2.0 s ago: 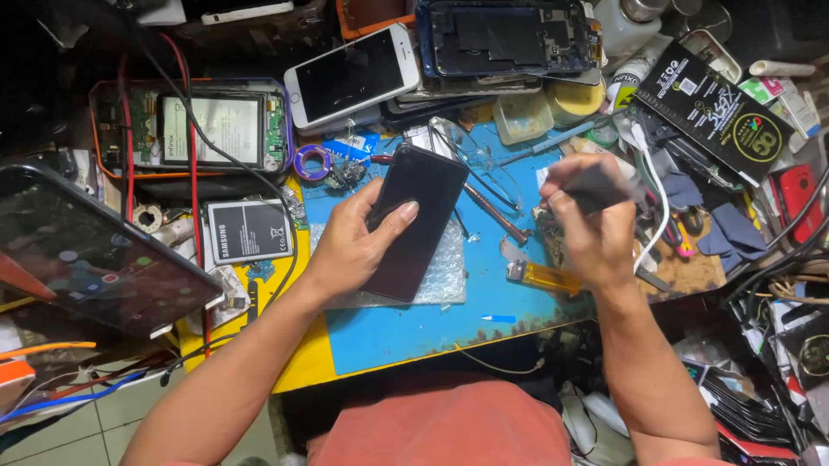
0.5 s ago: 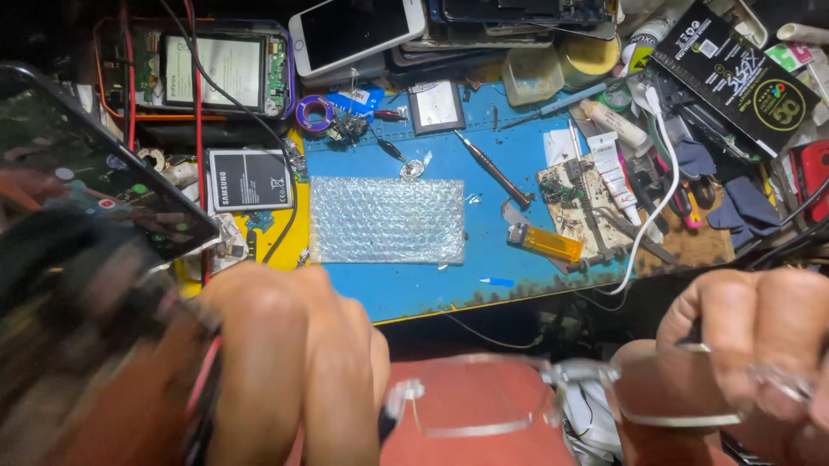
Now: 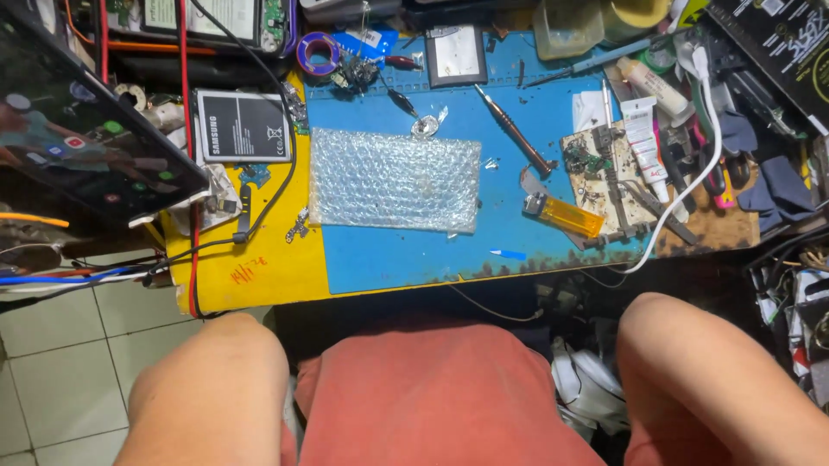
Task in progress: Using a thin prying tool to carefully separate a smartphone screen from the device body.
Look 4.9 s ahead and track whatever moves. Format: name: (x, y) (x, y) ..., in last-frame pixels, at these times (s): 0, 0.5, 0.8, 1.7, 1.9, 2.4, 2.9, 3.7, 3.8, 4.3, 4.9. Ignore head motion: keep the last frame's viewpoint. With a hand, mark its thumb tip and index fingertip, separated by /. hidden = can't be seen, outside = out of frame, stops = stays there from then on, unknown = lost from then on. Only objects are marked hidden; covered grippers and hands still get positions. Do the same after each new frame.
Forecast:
black smartphone: (339, 207) (404, 176) (421, 168) (424, 183) (422, 182) (421, 182) (421, 181) (423, 182) (424, 183) (412, 181) (416, 191)
long thin dark plastic prying strip: hidden (752, 274) (635, 196) (623, 82) (615, 87) (613, 119) (618, 114) (620, 93) (621, 90) (635, 89) (621, 163)

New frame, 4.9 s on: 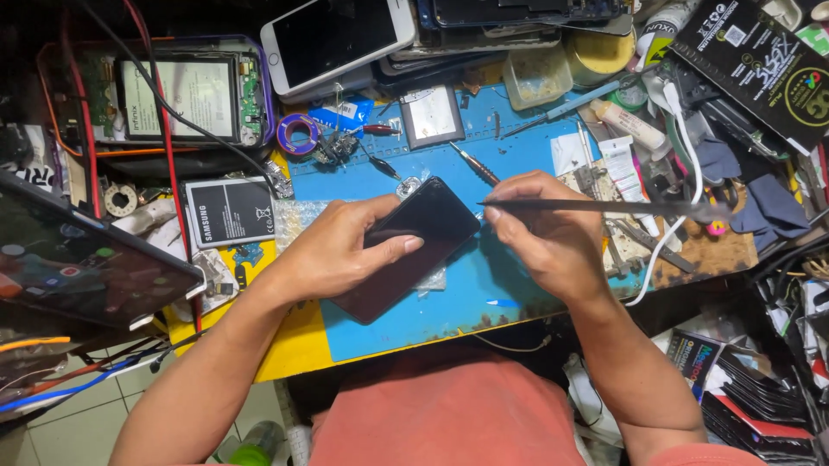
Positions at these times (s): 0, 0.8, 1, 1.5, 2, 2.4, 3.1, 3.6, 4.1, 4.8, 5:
black smartphone: (404, 250) (404, 249) (399, 242) (399, 253) (394, 223) (388, 221) (388, 219) (388, 217) (396, 225) (417, 245) (420, 243)
long thin dark plastic prying strip: (602, 207) (581, 147) (600, 117) (415, 138) (364, 149) (348, 145) (351, 146) (345, 147) (364, 150) (644, 128) (632, 142)
left hand: (410, 237)/(406, 239) (415, 236)/(415, 199) (415, 228)/(405, 140) (420, 233)/(416, 251) (408, 216)/(400, 242) (406, 210)/(401, 232) (408, 212)/(405, 233) (407, 207)/(405, 230) (414, 218)/(411, 237) (422, 240)/(415, 150) (416, 240)/(430, 177)
right hand: (488, 212)/(493, 199) (488, 210)/(490, 199) (500, 211)/(497, 186) (437, 241)/(443, 150) (441, 236)/(442, 210) (420, 236)/(414, 225) (425, 225)/(434, 251) (423, 229)/(431, 253) (431, 224)/(448, 255) (507, 180)/(519, 163) (500, 202)/(502, 187)

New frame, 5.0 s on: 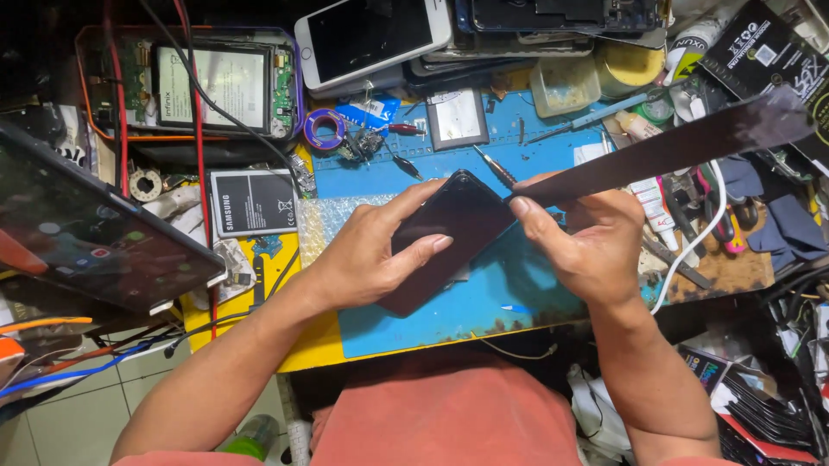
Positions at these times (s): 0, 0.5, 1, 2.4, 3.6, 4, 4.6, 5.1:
black smartphone: (443, 242) (443, 241) (442, 242) (420, 202) (411, 167) (415, 179) (401, 171) (394, 163)
long thin dark plastic prying strip: (663, 153) (660, 151) (660, 170) (659, 160) (613, 240) (615, 235) (603, 258) (614, 260)
left hand: (439, 240)/(457, 178) (437, 238)/(454, 182) (437, 236)/(453, 184) (436, 216)/(434, 194) (421, 163)/(424, 132) (424, 179)/(423, 149) (409, 166)/(409, 135) (399, 156)/(404, 131)
right hand: (524, 206)/(527, 192) (518, 206)/(523, 191) (516, 209)/(522, 196) (481, 164)/(492, 154) (478, 214)/(478, 220) (478, 213)/(477, 215) (474, 231)/(473, 234) (482, 235)/(483, 237)

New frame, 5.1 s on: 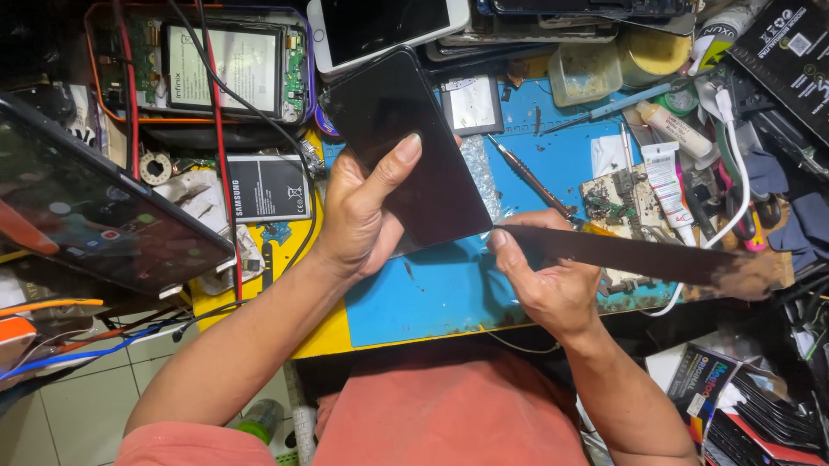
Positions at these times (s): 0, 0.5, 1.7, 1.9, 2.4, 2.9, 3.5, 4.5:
black smartphone: (408, 151) (408, 156) (456, 234) (452, 231) (452, 232) (452, 233) (451, 234) (407, 168)
long thin dark plastic prying strip: (632, 256) (624, 230) (715, 179) (705, 190) (703, 170) (699, 163) (687, 131) (589, 248)
left hand: (413, 144)/(419, 118) (416, 147)/(441, 109) (438, 191)/(500, 230) (436, 188)/(500, 221) (438, 185)/(497, 238) (438, 182)/(495, 246) (447, 184)/(494, 249) (403, 179)/(417, 109)
right hand: (496, 227)/(496, 229) (498, 234)/(484, 249) (540, 169)/(539, 163) (538, 175)/(539, 168) (541, 184)/(537, 177) (543, 190)/(535, 180) (516, 174)/(515, 160) (432, 227)/(443, 220)

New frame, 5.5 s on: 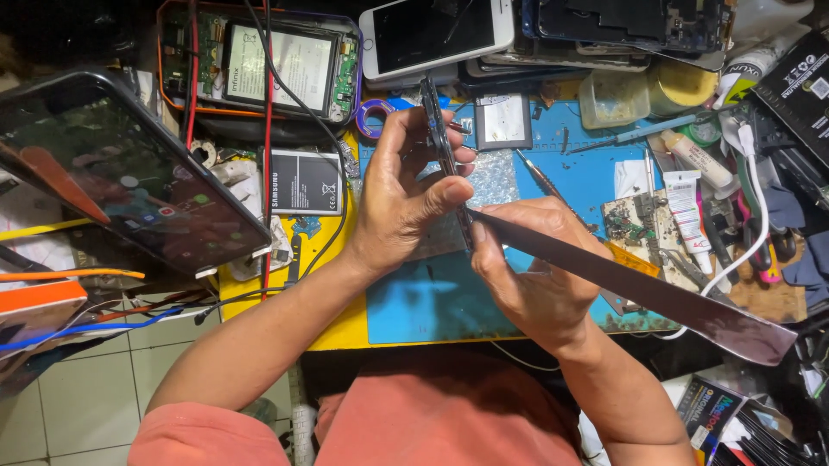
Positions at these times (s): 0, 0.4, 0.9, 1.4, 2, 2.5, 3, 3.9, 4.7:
black smartphone: (448, 166) (446, 162) (446, 163) (446, 166) (443, 166) (447, 168) (465, 213) (462, 226) (473, 225)
long thin dark plastic prying strip: (632, 285) (600, 293) (598, 288) (590, 311) (602, 314) (696, 287) (726, 201) (683, 301) (730, 293)
left hand: (462, 187)/(445, 118) (466, 184)/(445, 119) (457, 177)/(442, 116) (454, 171)/(441, 115) (452, 172)/(440, 115) (473, 241)/(455, 126) (431, 240)/(511, 183) (439, 224)/(519, 216) (448, 218)/(520, 219)
right hand: (477, 222)/(489, 215) (472, 226)/(481, 220) (479, 251)/(488, 243) (485, 267)/(492, 259) (493, 271)/(499, 261) (532, 226)/(541, 220) (548, 162)/(550, 153) (554, 185)/(554, 175) (559, 188)/(566, 184)

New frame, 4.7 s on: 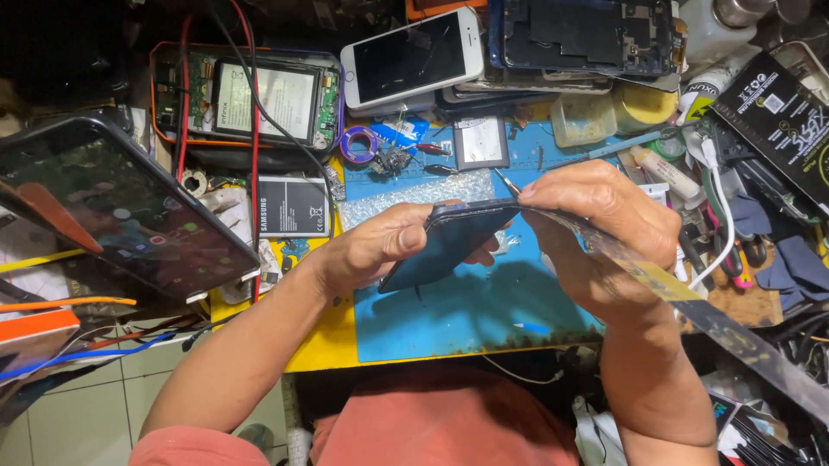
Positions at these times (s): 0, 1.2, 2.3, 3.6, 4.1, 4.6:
black smartphone: (447, 242) (432, 222) (413, 201) (439, 237) (440, 244) (441, 245)
long thin dark plastic prying strip: (680, 298) (607, 191) (561, 234) (660, 168) (673, 183) (658, 215)
left hand: (418, 238)/(493, 235) (381, 152)/(478, 179) (351, 135)/(459, 171) (402, 183)/(489, 224) (408, 189)/(490, 228) (409, 188)/(491, 231)
right hand: (524, 205)/(530, 202) (485, 225)/(485, 223) (466, 274)/(468, 272) (529, 193)/(528, 215) (580, 185)/(567, 210) (549, 194)/(553, 184)

